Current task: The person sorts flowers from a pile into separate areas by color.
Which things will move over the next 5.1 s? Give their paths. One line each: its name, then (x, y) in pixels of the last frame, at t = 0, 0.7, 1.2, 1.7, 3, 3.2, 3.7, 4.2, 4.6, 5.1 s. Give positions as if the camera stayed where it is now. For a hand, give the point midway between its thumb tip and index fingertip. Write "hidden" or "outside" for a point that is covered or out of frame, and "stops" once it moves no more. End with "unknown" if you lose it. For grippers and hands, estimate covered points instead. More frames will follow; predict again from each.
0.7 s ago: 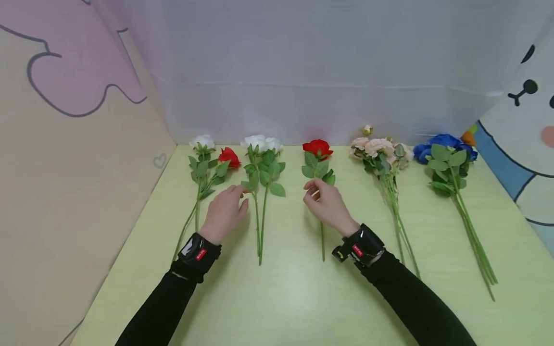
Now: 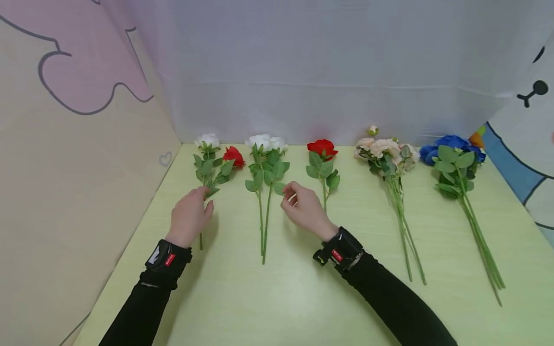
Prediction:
white rose: (206, 178) (206, 178) (203, 178) (197, 180) (194, 181) (195, 181) (194, 176) (200, 160) (224, 151) (264, 156)
red rose: (211, 187) (211, 187) (208, 189) (198, 190) stops
left hand: (209, 197) (197, 208) (194, 214) (185, 216) (193, 210) (196, 212) (197, 208) (206, 204) (229, 204) (265, 208)
right hand: (283, 197) (270, 206) (270, 207) (268, 208) (271, 208) (272, 208) (274, 207) (278, 205) (285, 202) (295, 194)

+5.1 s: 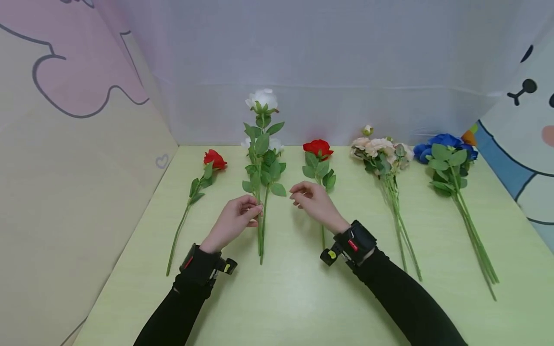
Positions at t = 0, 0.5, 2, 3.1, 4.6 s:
white rose: (261, 157) (293, 164) (274, 175) (247, 187) (247, 187)
left hand: (261, 208) (290, 216) (249, 202) (248, 213) (240, 203)
right hand: (291, 194) (296, 184) (266, 192) (261, 200) (277, 199)

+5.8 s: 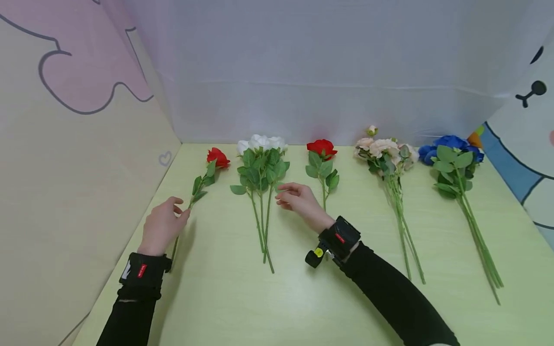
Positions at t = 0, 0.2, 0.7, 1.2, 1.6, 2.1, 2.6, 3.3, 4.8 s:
red rose: (197, 191) (197, 191) (197, 191) (197, 191) (197, 191) (197, 192) (200, 194) (204, 189) (282, 168)
left hand: (185, 207) (177, 210) (178, 219) (183, 216) (184, 220) (185, 222) (193, 227) (200, 221) (277, 210)
right hand: (278, 192) (267, 191) (246, 193) (241, 198) (240, 200) (241, 201) (246, 202) (252, 201) (281, 188)

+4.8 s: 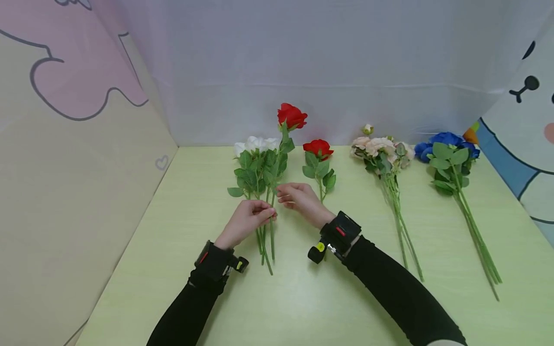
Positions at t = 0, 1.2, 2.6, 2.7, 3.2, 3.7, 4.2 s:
red rose: (278, 169) (308, 171) (324, 188) (323, 188) (318, 187) (318, 187) hidden
right hand: (277, 189) (300, 190) (316, 200) (316, 201) (312, 201) (315, 206) unknown

